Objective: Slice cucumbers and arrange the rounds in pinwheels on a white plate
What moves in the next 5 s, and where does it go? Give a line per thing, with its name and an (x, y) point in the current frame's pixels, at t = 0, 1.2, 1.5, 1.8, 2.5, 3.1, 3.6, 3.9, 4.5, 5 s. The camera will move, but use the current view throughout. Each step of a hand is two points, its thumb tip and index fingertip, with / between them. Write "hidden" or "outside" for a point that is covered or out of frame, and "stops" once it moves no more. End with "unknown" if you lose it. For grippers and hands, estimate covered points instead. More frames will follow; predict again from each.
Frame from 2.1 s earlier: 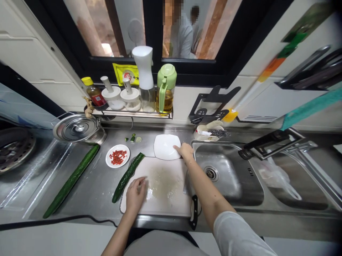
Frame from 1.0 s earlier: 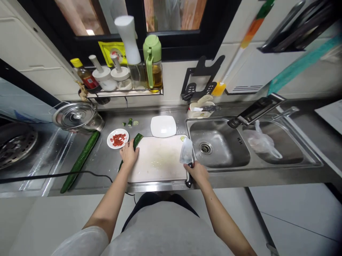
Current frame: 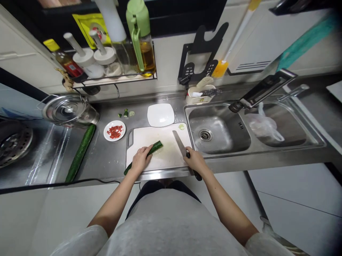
cleaver with black handle: (185, 153) (168, 148) (166, 149) stops
left hand: (151, 155)/(152, 145) (156, 150)/(160, 144) stops
right hand: (186, 156)/(185, 150) (170, 153)/(171, 154) (169, 155)/(170, 155) (169, 155)/(169, 156) (170, 158)/(168, 158) (169, 156)/(167, 156) (170, 158)/(168, 156) (169, 157)/(168, 155) stops

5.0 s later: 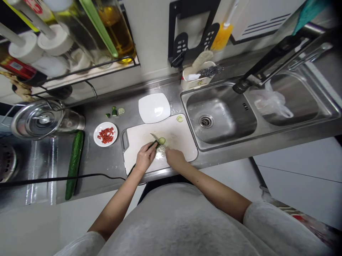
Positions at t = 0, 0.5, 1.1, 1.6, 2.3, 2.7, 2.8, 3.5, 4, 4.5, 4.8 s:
cleaver with black handle: (164, 146) (175, 144) (185, 147) (184, 145) (182, 145) (175, 146) (170, 148) (163, 148) stops
thin cucumber round: (162, 141) (162, 141) (168, 139) (145, 135) (139, 133) stops
left hand: (155, 150)/(157, 143) (157, 150)/(156, 142) (167, 137)/(168, 134) (144, 134)/(146, 132) (139, 135)/(139, 132) (154, 149)/(157, 144) stops
right hand: (170, 153)/(168, 153) (177, 148)/(179, 148) (186, 149)/(187, 149) (185, 148)/(187, 149) (184, 149)/(186, 149) (179, 151)/(179, 151) (174, 153)/(174, 153) (172, 157)/(168, 156) (170, 156)/(168, 156) stops

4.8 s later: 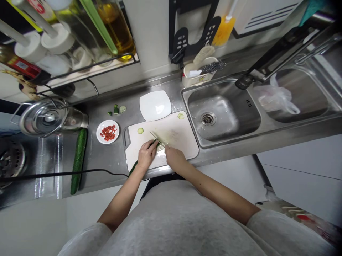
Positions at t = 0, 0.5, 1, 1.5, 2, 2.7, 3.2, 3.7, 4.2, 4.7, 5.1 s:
cleaver with black handle: (162, 144) (163, 144) (165, 145) (166, 146) (166, 146) (179, 143) (180, 145) (186, 143) (186, 143) (176, 143) (167, 146)
thin cucumber round: hidden hidden hidden hidden hidden (161, 139) (161, 142) (139, 132) stops
left hand: (155, 147)/(158, 141) (154, 146)/(158, 141) (154, 146)/(158, 140) (154, 146)/(158, 140) (155, 146)/(158, 140) (160, 139)/(159, 136) (163, 142)/(162, 140) (141, 131)/(141, 129) (140, 128)/(141, 129) (152, 144)/(154, 139) (155, 144)/(158, 140)
right hand: (170, 152)/(167, 152) (170, 152)/(166, 152) (171, 154)/(168, 153) (172, 154)/(168, 153) (174, 154)/(170, 152) (180, 145)/(174, 139) (182, 147)/(175, 141) (190, 147)/(183, 140) (189, 145)/(186, 140) (177, 146)/(178, 145) (172, 151)/(171, 152)

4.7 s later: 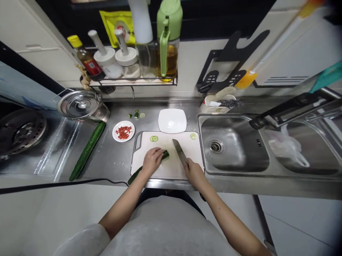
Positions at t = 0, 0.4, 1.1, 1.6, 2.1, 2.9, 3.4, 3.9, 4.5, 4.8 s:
dark green cucumber: (148, 165) (149, 165) (151, 164) (151, 163) (153, 163) (153, 162) (154, 162) (154, 162) (153, 166) (157, 162)
cleaver with black handle: (184, 160) (175, 160) (175, 160) (175, 159) (173, 158) (173, 158) (173, 158) (173, 159) (182, 159) (191, 160)
left hand: (162, 154)/(165, 150) (165, 155)/(168, 152) (164, 156)/(168, 152) (164, 156)/(168, 152) (164, 156)/(167, 154) (165, 156)/(168, 153) (165, 156)/(168, 153) (164, 156)/(168, 152) (163, 152)/(163, 147) (173, 152)/(173, 148)
right hand: (185, 163)/(185, 163) (180, 167)/(178, 167) (181, 171)/(177, 168) (182, 171)/(176, 168) (178, 168)/(174, 167) (177, 168)/(173, 166) (178, 167)/(174, 166) (178, 168)/(173, 166) (186, 164)/(181, 159) (192, 162)/(186, 155)

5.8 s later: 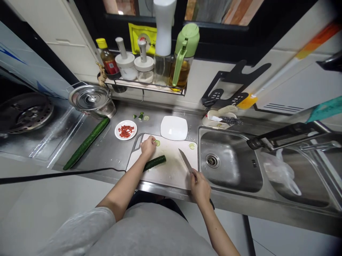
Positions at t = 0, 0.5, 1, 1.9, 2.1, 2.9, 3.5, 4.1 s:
dark green cucumber: (149, 165) (148, 166) (153, 166) (157, 166) stops
cleaver with black handle: (191, 169) (185, 172) (172, 167) (170, 166) (170, 165) (170, 164) (169, 165) hidden
left hand: (154, 143)/(155, 140) (159, 150)/(160, 149) (161, 160)/(166, 157) stops
right hand: (193, 174)/(192, 169) (183, 170)/(183, 174) (175, 174)/(173, 174) (175, 176)/(171, 176) (174, 175)/(170, 175) stops

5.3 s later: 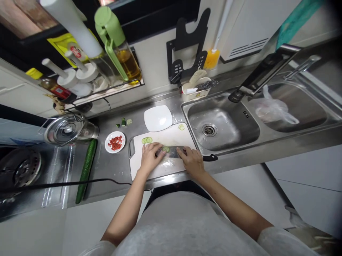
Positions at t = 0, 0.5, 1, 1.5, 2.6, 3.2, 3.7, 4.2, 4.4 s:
cleaver with black handle: (181, 153) (185, 157) (187, 154) (188, 153) (167, 154) stops
thin cucumber round: (166, 149) (165, 148) (146, 140) stops
left hand: (164, 151)/(163, 145) (162, 147)/(162, 147) (147, 141)/(147, 139) (143, 143)/(141, 142) (157, 155)/(160, 150) stops
right hand: (183, 154)/(177, 149) (187, 158)/(182, 153) (191, 158)/(186, 152) (187, 154)/(187, 157) (175, 163)/(172, 162) (172, 163)/(170, 163) stops

